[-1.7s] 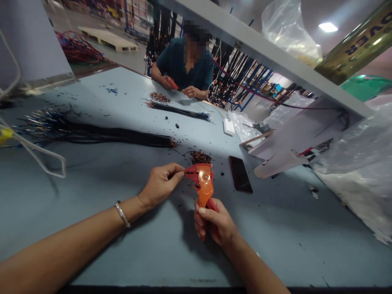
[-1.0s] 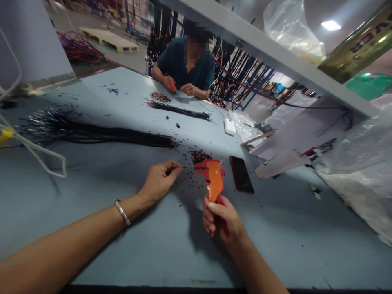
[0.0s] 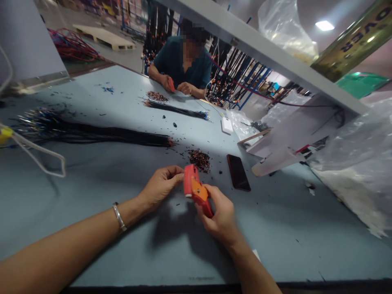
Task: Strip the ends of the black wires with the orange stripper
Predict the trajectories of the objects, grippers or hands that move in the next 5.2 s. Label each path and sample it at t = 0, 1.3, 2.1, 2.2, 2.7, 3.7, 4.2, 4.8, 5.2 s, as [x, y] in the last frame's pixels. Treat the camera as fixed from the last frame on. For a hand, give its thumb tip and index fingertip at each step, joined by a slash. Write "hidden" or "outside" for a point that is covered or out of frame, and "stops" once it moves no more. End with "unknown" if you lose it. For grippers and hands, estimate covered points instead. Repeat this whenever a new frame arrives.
orange and red wire stripper: [198, 191] [194, 188] [195, 187] [194, 187] [194, 188] [194, 187] [195, 187] [211, 184] [204, 187]
single thin black wire: [183, 171] hidden hidden hidden hidden hidden hidden [175, 161] [170, 158]
left hand: [190, 175]/[188, 180] [195, 184]/[195, 184] [195, 187]/[196, 183] [195, 186]/[195, 183] [194, 184]/[195, 183] [195, 187]/[194, 186] [194, 184]/[194, 185] [176, 163]/[175, 165] [169, 159]/[169, 160]
right hand: [200, 205]/[200, 188] [201, 202]/[198, 186] [201, 202]/[198, 185] [201, 202]/[199, 185] [201, 203]/[198, 185] [202, 202]/[198, 191] [202, 201]/[199, 197] [213, 200]/[200, 191] [205, 204]/[204, 183]

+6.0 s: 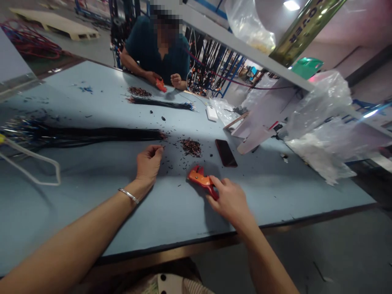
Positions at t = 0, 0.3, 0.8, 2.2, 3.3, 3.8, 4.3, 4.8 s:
orange and red wire stripper: [203, 180] [205, 173] [198, 175] [189, 164] [177, 161] [186, 170] [193, 199] [193, 181]
single thin black wire: [163, 147] [163, 147] [163, 148] [159, 146] [153, 143] stops
left hand: [164, 148]/[164, 150] [163, 148]/[163, 149] [163, 149]/[164, 150] [159, 147]/[159, 148] [152, 144]/[153, 145] stops
right hand: [210, 194]/[210, 177] [210, 188]/[210, 171] [205, 187]/[203, 170] [200, 169]/[190, 156] [191, 159]/[177, 155] [202, 164]/[185, 163] [206, 183]/[190, 189] [207, 168]/[193, 170]

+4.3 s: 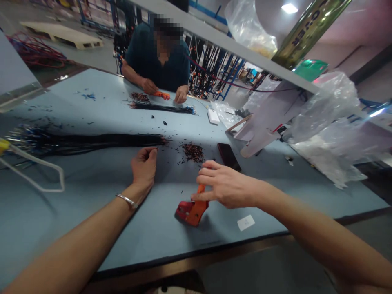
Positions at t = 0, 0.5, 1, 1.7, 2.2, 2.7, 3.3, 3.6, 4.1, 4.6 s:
orange and red wire stripper: [197, 206] [196, 186] [214, 185] [205, 167] [205, 172] [205, 175] stops
single thin black wire: [157, 148] [158, 148] [159, 147] [178, 157] [180, 159] [180, 161] [181, 161] [182, 161] [184, 164] [184, 165]
left hand: [157, 149]/[157, 149] [157, 149]/[158, 150] [157, 149]/[158, 149] [178, 158]/[177, 159] [181, 160]/[180, 163] [181, 162]/[180, 166] [181, 161]/[181, 165] [180, 162]/[180, 165] [184, 164]/[183, 170] [183, 166]/[183, 171]
right hand: [210, 189]/[193, 195] [211, 173]/[196, 176] [219, 170]/[210, 175] [213, 182]/[206, 163] [207, 191]/[195, 177] [206, 192]/[196, 180] [206, 197]/[192, 186] [207, 194]/[194, 183] [205, 195]/[194, 186] [203, 193]/[197, 191]

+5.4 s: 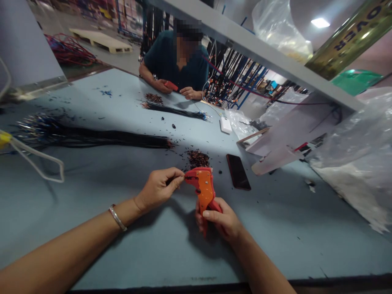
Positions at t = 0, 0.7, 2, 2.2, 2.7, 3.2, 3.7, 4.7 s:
orange and red wire stripper: [205, 194] [205, 194] [207, 192] [208, 191] [212, 187] [212, 187] [191, 187] [191, 186]
left hand: [183, 177]/[184, 183] [182, 178]/[183, 184] [184, 178]/[185, 182] [183, 176]/[183, 180] [182, 175]/[182, 180] [186, 178]/[185, 183] [190, 183]/[189, 182] [194, 186]/[190, 189]
right hand: [202, 214]/[198, 211] [202, 212]/[199, 212] [202, 208]/[204, 215] [207, 202]/[206, 208] [206, 204]/[201, 197] [204, 204]/[202, 195] [198, 200]/[196, 183] [198, 198]/[196, 187]

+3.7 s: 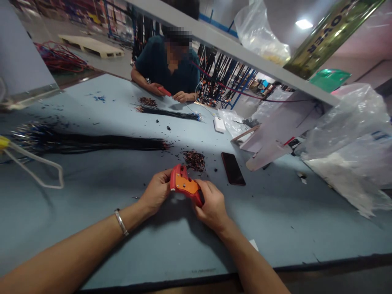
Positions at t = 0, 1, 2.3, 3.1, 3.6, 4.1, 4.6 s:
orange and red wire stripper: [188, 186] [188, 185] [200, 189] stops
left hand: [186, 182]/[185, 181] [190, 184]/[186, 187] [173, 167]/[173, 172] stops
right hand: [195, 198]/[192, 181] [195, 196]/[192, 185] [209, 202]/[193, 194] [204, 199]/[194, 193] [203, 200]/[194, 194] stops

